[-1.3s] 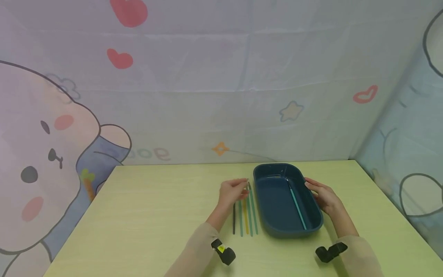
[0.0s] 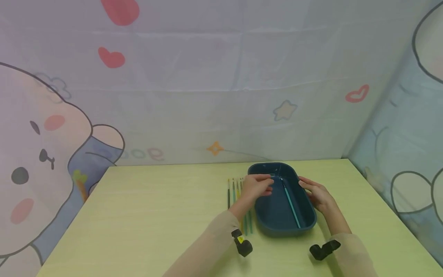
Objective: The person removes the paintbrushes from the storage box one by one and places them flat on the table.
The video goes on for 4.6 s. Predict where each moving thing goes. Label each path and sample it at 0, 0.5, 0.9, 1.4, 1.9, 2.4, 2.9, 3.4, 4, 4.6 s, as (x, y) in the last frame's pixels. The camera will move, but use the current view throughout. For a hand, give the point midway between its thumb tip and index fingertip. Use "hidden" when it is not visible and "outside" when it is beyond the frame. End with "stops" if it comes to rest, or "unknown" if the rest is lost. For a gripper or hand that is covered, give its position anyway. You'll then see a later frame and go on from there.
left hand: (267, 175) (277, 177) (285, 183) (286, 192) (288, 198) (285, 199) (283, 200) (283, 199) (281, 193) unknown

